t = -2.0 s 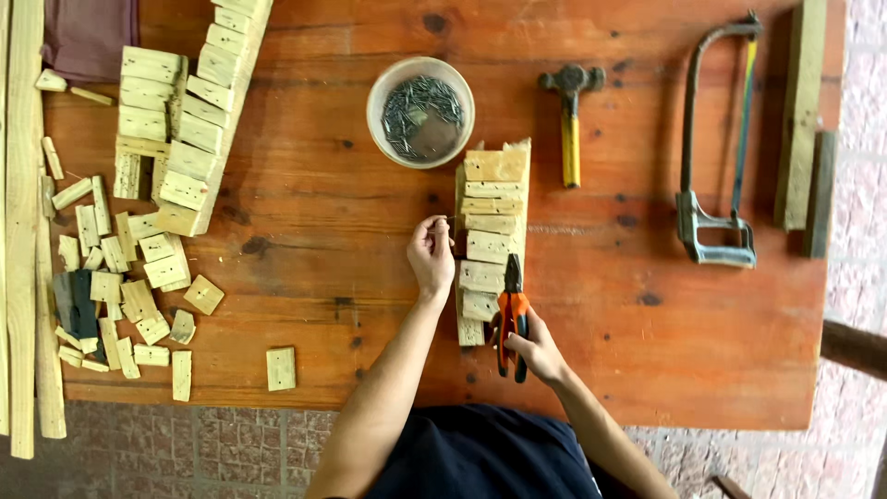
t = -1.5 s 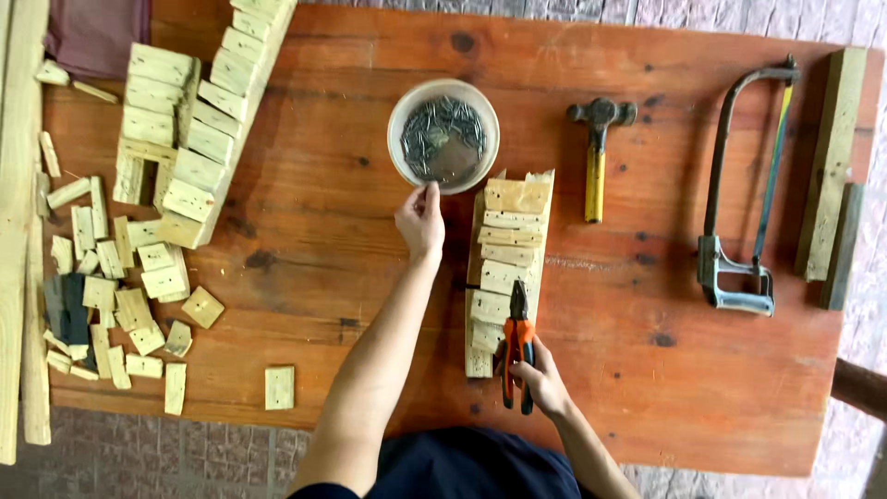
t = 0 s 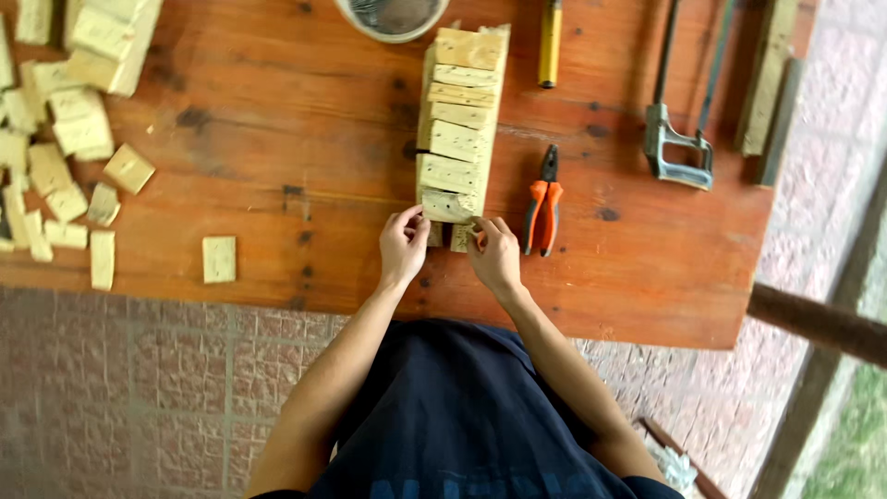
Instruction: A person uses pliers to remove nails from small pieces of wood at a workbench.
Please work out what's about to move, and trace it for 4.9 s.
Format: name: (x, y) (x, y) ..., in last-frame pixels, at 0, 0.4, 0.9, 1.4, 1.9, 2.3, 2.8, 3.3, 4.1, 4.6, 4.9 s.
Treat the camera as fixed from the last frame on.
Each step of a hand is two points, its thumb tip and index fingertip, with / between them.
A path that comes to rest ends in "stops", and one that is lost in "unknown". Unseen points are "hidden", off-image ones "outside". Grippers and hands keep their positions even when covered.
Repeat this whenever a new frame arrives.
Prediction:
orange-handled pliers: (545, 198) (545, 198) (545, 198) (545, 198) (545, 198) (545, 198) (545, 198) (545, 198) (544, 194) (485, 200) (481, 194)
small chipped wood piece: (449, 207) (388, 235) (225, 267) (182, 259) (182, 256) stops
short perforated wooden batten: (434, 229) (434, 229) (434, 229) (434, 229) (434, 229) (434, 229) (426, 204) (427, 192) (440, 204) stops
left hand: (427, 221)/(422, 208) (371, 257)/(364, 250) (225, 295)/(219, 290) (186, 289)/(186, 283) (186, 290)/(188, 283) (266, 264)/(270, 258) (411, 222)/(400, 200) (436, 208)/(412, 173) (509, 238)/(511, 215) (477, 208)/(465, 171) (448, 185)/(451, 167)
right hand: (469, 238)/(471, 221) (417, 235)/(414, 225) (243, 253)/(235, 246) (196, 243)/(183, 232) (199, 244)/(193, 230) (263, 244)/(262, 234) (425, 246)/(426, 232) (461, 254)/(481, 210) (522, 210)/(547, 206) (476, 223)/(487, 229) (470, 216)/(484, 222)

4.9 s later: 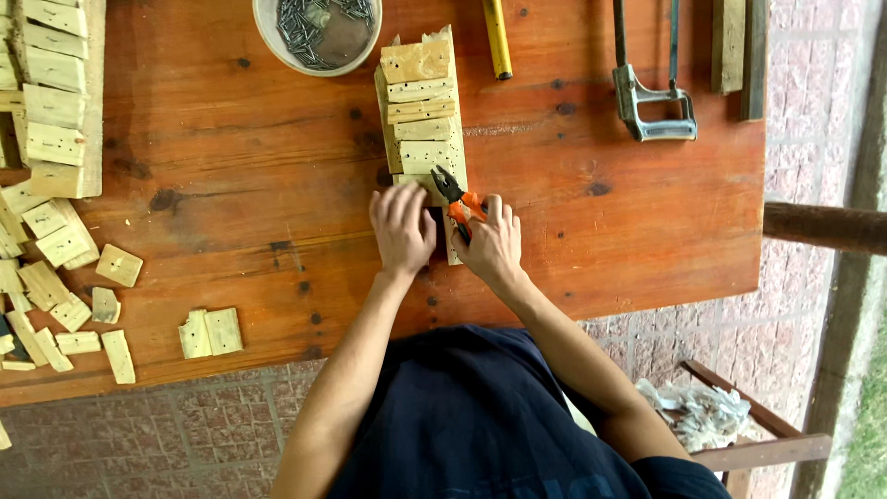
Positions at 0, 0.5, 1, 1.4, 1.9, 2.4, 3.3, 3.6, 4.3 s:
orange-handled pliers: (464, 207) (467, 206) (463, 208) (463, 206) (459, 206) (462, 208) (472, 218) (459, 223) (429, 202)
left hand: (428, 209)/(427, 191) (404, 152)/(395, 136) (413, 149)/(399, 134) (424, 149)/(398, 128) (418, 148)/(396, 124) (416, 147)/(397, 123) (416, 160)/(399, 137) (435, 193)/(428, 181) (405, 157)/(402, 159)
right hand: (459, 233)/(475, 234) (459, 234)/(475, 238) (458, 237)/(470, 234) (457, 235)/(468, 220) (454, 241)/(475, 184) (463, 243)/(473, 181) (473, 250)/(465, 197) (455, 258)/(446, 202) (422, 221)/(415, 191)

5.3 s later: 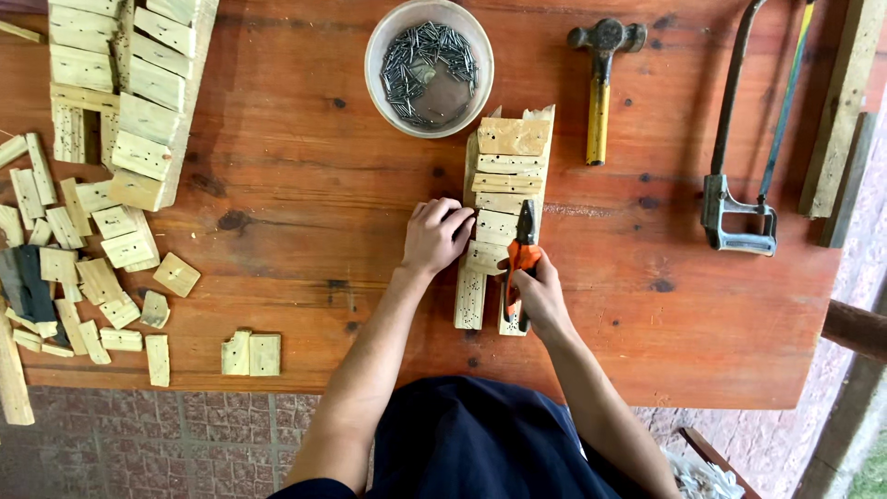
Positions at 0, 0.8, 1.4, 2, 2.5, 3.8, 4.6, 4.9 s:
orange-handled pliers: (523, 258) (497, 293) (520, 299) (509, 268) (505, 268) (491, 269) (506, 283) (496, 285)
small metal nail: (473, 211) (417, 132) hidden hidden hidden hidden hidden hidden
left hand: (471, 216)/(470, 213) (417, 144)/(417, 141) (474, 286)/(464, 266) (474, 275)/(464, 256) (471, 273)/(464, 254) (466, 269)/(463, 251) (476, 278)/(462, 254) (480, 268)/(478, 265)
right hand: (516, 281)/(509, 252) (493, 318)/(484, 286) (517, 338)/(518, 295) (514, 314)/(510, 269) (500, 296)/(496, 264) (484, 310)/(493, 262) (508, 329)/(503, 269) (491, 332)/(489, 277)

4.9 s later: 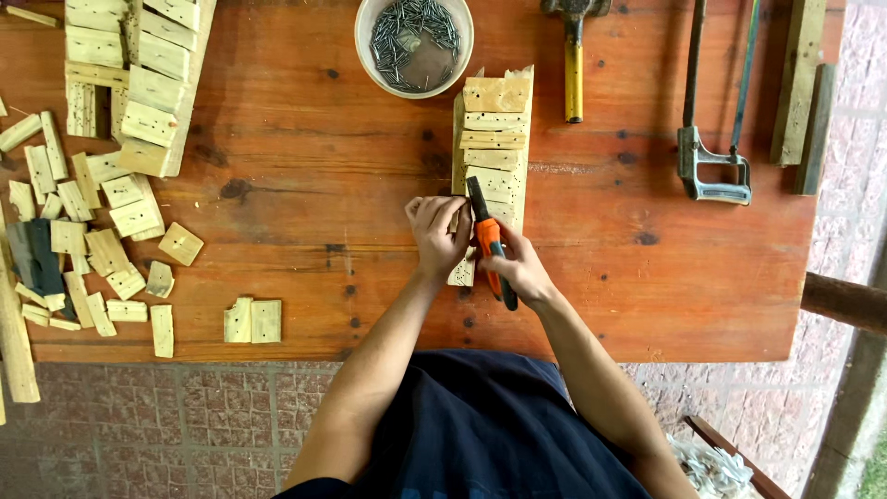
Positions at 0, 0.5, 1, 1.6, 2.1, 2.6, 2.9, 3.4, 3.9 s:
orange-handled pliers: (488, 236) (484, 232) (504, 244) (560, 228) (571, 229) stops
small rectangular wood piece with holes: (474, 213) (475, 210) (476, 207) (490, 209) (488, 209) (477, 215) (403, 263) (289, 326) (226, 323)
small metal nail: (467, 198) (456, 182) (412, 77) hidden hidden hidden hidden hidden hidden
left hand: (469, 204)/(467, 199) (456, 180)/(458, 180) (405, 83)/(405, 80) (477, 206)/(474, 200) (462, 219)/(457, 205) (453, 231)/(446, 215) (395, 290)/(381, 280) (301, 358)/(286, 354) (237, 355)/(225, 349)
right hand: (483, 266)/(479, 216) (480, 251)/(480, 251) (500, 257)/(497, 254) (556, 233)/(577, 213) (563, 230)/(593, 214) (504, 239)/(509, 215) (435, 269)/(428, 243) (306, 311)/(289, 302) (240, 308)/(226, 301)

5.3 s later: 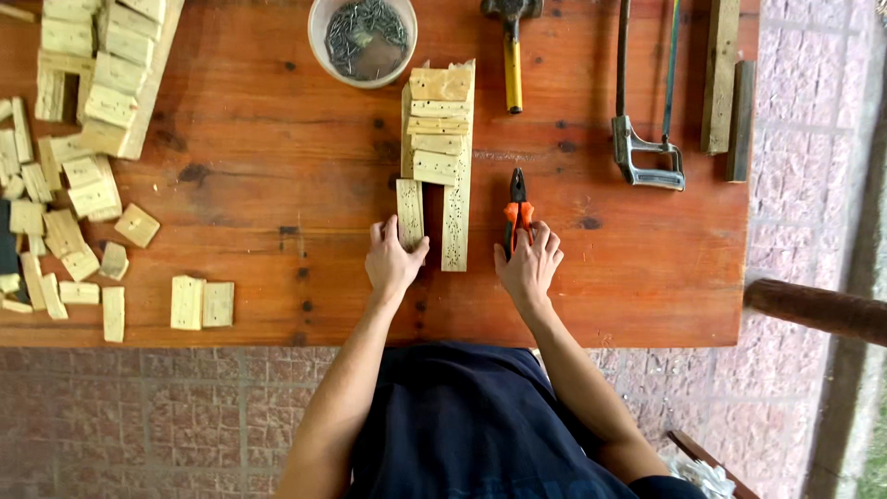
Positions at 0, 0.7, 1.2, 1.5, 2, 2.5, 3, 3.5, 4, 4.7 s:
orange-handled pliers: (518, 216) (490, 226) (471, 199) (470, 195) (465, 193) (466, 200) (469, 200) (477, 191) (477, 204) (461, 209)
short perforated wooden batten: (410, 218) (416, 227) (414, 240) stops
left hand: (426, 242)/(396, 220) (428, 185)/(416, 163) (437, 170)/(420, 134) (437, 172)/(419, 131) (438, 170)/(419, 131) (440, 171)/(419, 131) (441, 168)/(419, 131) (442, 167)/(419, 131) (440, 171)/(419, 133) (438, 163)/(429, 141)
right hand: (500, 250)/(518, 236) (477, 243)/(483, 249) (462, 215)/(475, 215) (460, 213)/(477, 204) (449, 204)/(475, 156) (454, 222)/(478, 176) (461, 217)/(478, 177) (474, 206)/(480, 180) (468, 217)/(471, 192) (449, 231)/(436, 187)

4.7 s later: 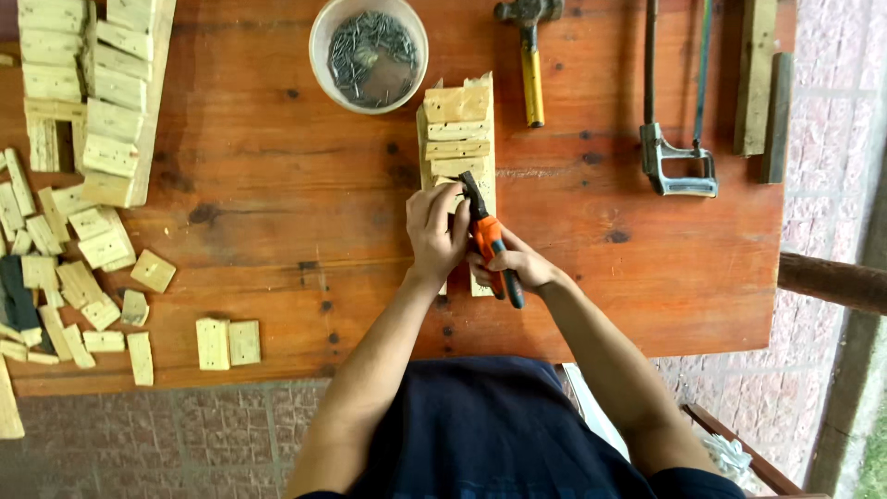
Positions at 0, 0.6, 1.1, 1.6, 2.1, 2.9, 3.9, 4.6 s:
orange-handled pliers: (488, 234) (459, 232) (482, 228) (492, 215) (471, 205) (470, 202) (469, 207) (473, 228)
small pale wood piece with holes: (449, 198) (438, 179) (438, 179) (438, 179) (436, 190) (439, 186) (449, 181) (440, 177)
small metal nail: (456, 180) (432, 183) (353, 76) hidden hidden hidden hidden hidden
left hand: (467, 202)/(457, 180) (434, 181)/(432, 186) (365, 83)/(361, 80) (442, 204)/(433, 183) (443, 202)/(429, 182) (441, 206)/(415, 162) (437, 202)/(417, 141) (455, 199)/(457, 196)
right hand: (481, 269)/(462, 220) (455, 256)/(454, 231) (476, 256)/(465, 216) (484, 240)/(483, 208) (476, 233)/(484, 224) (470, 234)/(484, 228) (470, 223)/(473, 202) (471, 261)/(464, 241)

